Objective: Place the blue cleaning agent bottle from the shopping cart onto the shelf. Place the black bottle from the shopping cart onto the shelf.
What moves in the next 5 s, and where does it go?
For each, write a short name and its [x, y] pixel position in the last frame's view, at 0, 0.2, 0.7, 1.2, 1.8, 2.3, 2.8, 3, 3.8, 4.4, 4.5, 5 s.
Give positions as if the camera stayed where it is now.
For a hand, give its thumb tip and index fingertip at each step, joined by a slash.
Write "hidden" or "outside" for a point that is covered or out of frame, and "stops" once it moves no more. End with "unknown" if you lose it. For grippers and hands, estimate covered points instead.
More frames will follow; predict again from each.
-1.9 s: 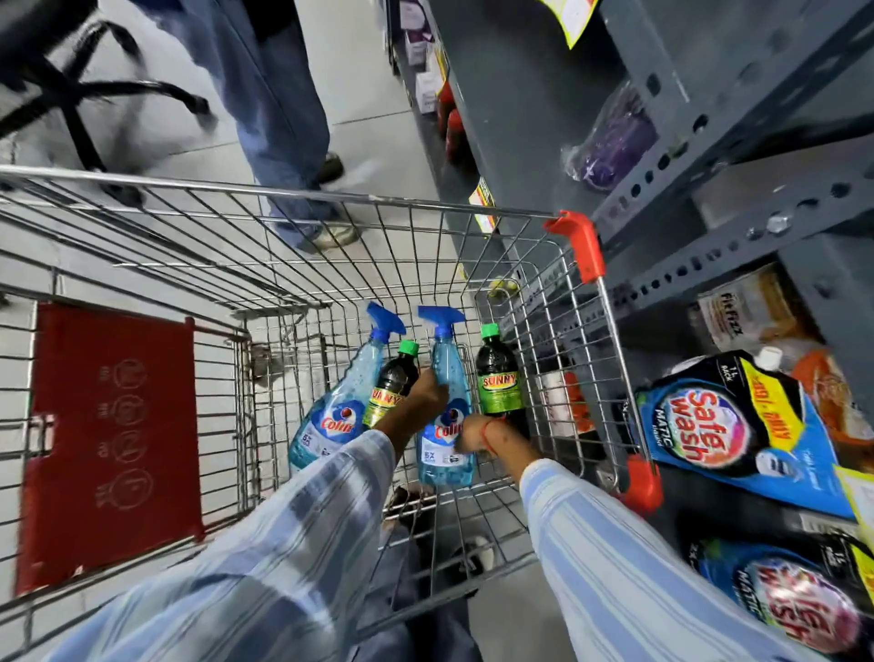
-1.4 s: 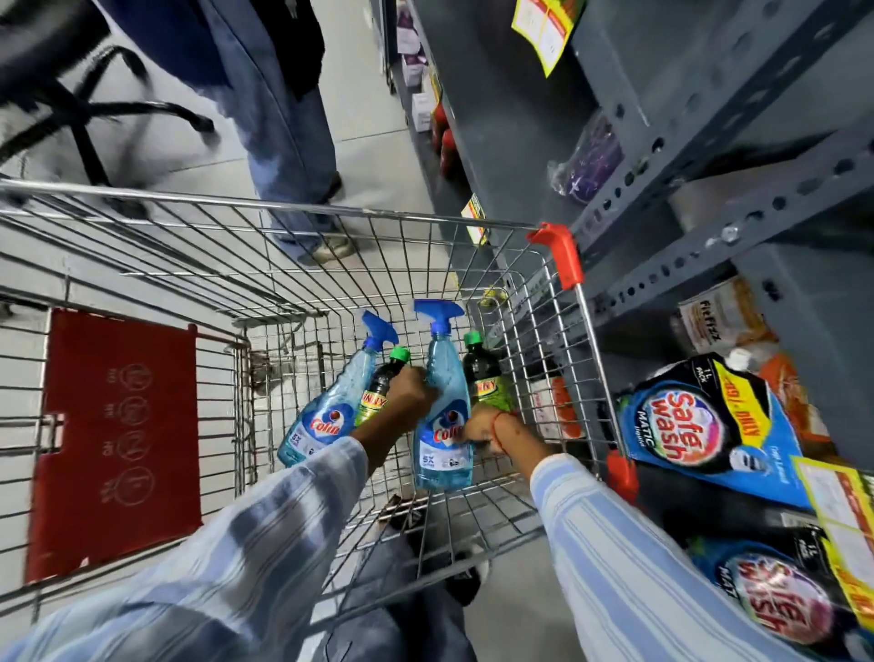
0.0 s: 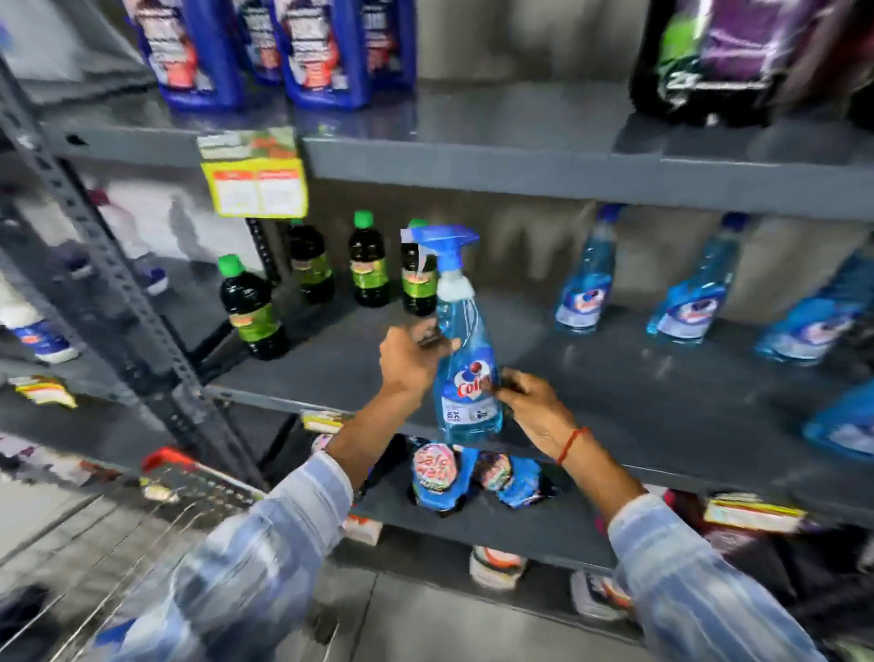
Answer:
blue Colin spray bottle: [464, 349] [548, 348] [702, 342] [734, 342] [739, 347] stops
blue Colin spray bottle: outside outside outside outside outside outside outside outside outside outside [56, 630] [226, 432]
left hand: [460, 344]/[449, 333] [551, 340]/[540, 328] [701, 342]/[684, 322] [747, 349]/[718, 326] [764, 356]/[713, 327] [420, 383]/[406, 361] [51, 605]/[56, 604] outside outside outside [32, 639]/[30, 623] [225, 437]/[226, 419]
right hand: [487, 391]/[484, 383] [569, 388]/[568, 382] [739, 378]/[715, 373] [741, 387]/[734, 373] [752, 400]/[767, 382] [460, 381]/[470, 358] [127, 567]/[139, 544] outside outside outside outside/[112, 657] [281, 475]/[269, 472]

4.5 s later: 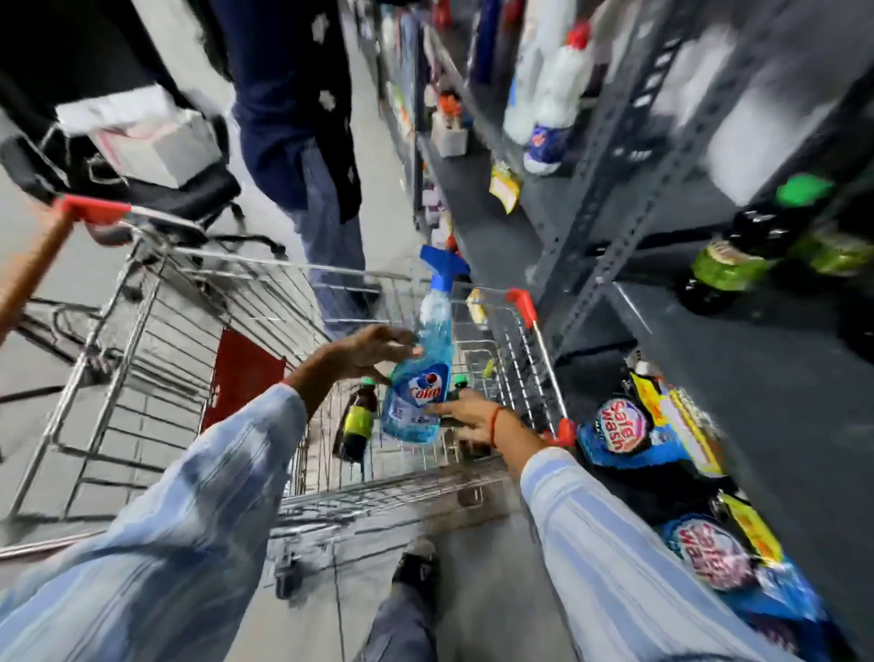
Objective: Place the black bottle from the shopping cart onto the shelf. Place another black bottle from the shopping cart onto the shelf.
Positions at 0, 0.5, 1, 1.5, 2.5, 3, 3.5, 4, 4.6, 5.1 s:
blue Colin spray bottle: [425, 362] [657, 365] outside outside outside stops
black bottle with green cap: [459, 392] [459, 392] [459, 392] [459, 392] [459, 392] [459, 392] [463, 406] [466, 420] [498, 359] [615, 316]
left hand: [415, 353]/[419, 343] [675, 381]/[674, 358] outside outside outside [579, 336]/[573, 328] unknown
right hand: [429, 416]/[432, 412] [657, 451]/[647, 435] outside outside outside [597, 360]/[619, 340] unknown

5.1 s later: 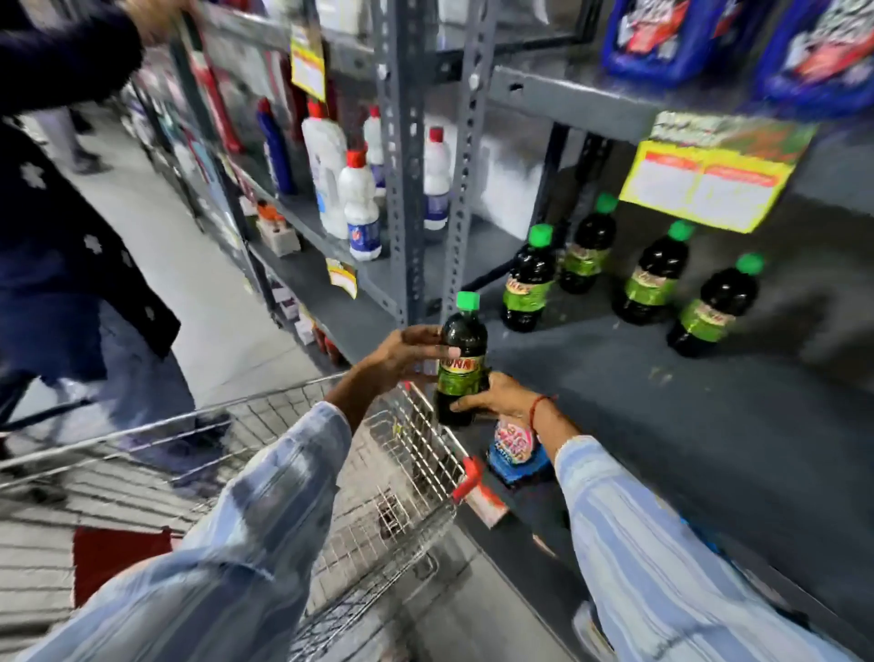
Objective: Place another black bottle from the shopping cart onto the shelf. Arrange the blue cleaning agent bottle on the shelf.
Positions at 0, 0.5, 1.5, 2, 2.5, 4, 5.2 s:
black bottle with green cap: [462, 363] [588, 332] [597, 317] stops
black bottle with green cap: [226, 552] [226, 552] [226, 552] [226, 552] [219, 561] [275, 468] [685, 366]
left hand: [452, 359]/[462, 342] [574, 337]/[577, 318] [571, 330]/[560, 295] [299, 428]/[300, 423] [213, 572]/[224, 574] [267, 482]/[267, 472] [663, 379]/[671, 359]
right hand: [461, 414]/[455, 392] [563, 377]/[579, 351] [571, 362]/[606, 360] [321, 448]/[325, 442] [228, 576]/[233, 576] [308, 517]/[306, 490] [643, 423]/[667, 397]

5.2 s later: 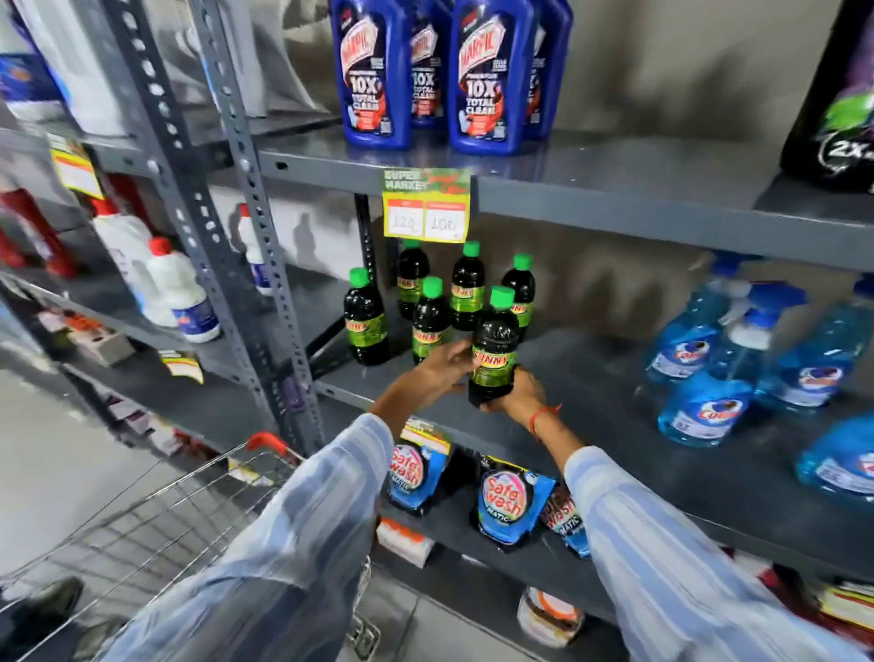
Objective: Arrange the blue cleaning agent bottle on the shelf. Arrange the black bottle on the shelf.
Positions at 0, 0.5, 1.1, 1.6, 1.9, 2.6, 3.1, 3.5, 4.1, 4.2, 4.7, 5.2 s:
blue Colin spray bottle: [849, 455] [849, 455] [849, 455] [849, 455] [849, 455] [852, 424] [852, 425] [856, 429] [865, 453] stops
blue Colin spray bottle: [720, 382] [720, 382] [720, 382] [720, 382] [720, 382] [720, 382] [720, 382] [720, 382] [720, 382] [720, 382] [737, 377] [726, 389]
left hand: [479, 364]/[484, 347] [484, 367]/[486, 338] [493, 379]/[485, 380] [734, 440]/[749, 441] [827, 471]/[796, 443] [811, 496]/[782, 450] [813, 495]/[786, 452] [820, 499]/[792, 455] [705, 425]/[673, 403] [692, 433]/[660, 399] [681, 430]/[667, 407] [677, 446]/[665, 415]
right hand: [483, 406]/[497, 379] [481, 385]/[509, 367] [508, 395]/[525, 378] [756, 465]/[763, 455] [866, 503]/outside [848, 513]/[871, 497] [857, 511]/[871, 492] [861, 517]/[872, 491] [730, 435]/[760, 413] [708, 439]/[731, 418] [698, 441]/[713, 427] [692, 456]/[707, 441]

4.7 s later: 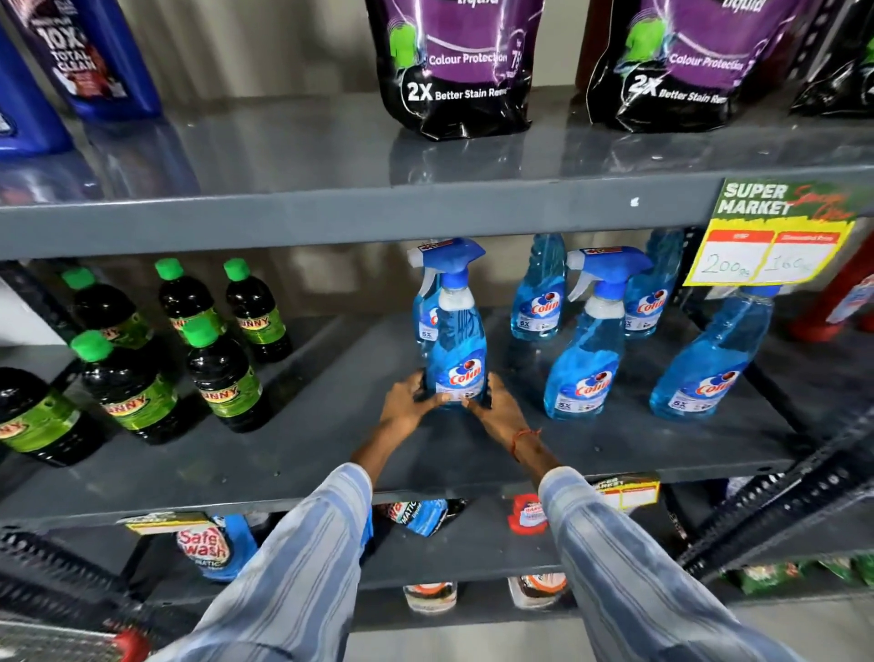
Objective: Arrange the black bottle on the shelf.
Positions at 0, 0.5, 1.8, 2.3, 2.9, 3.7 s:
blue Colin spray bottle: [456, 341] [455, 355] [449, 364] stops
black bottle with green cap: [130, 390] [130, 390] [130, 390] [130, 390] [130, 390] [154, 389]
black bottle with green cap: [224, 377] [224, 377] [238, 376] [240, 385] [234, 392] [241, 389]
left hand: [446, 399]/[435, 377] [442, 419]/[430, 389] [231, 430]/[209, 402] [230, 443]/[219, 408] [220, 456]/[208, 416] [157, 452]/[142, 416]
right hand: [463, 404]/[476, 382] [458, 423]/[471, 400] [250, 425]/[269, 392] [243, 443]/[264, 405] [239, 442]/[264, 394] [154, 442]/[190, 399]

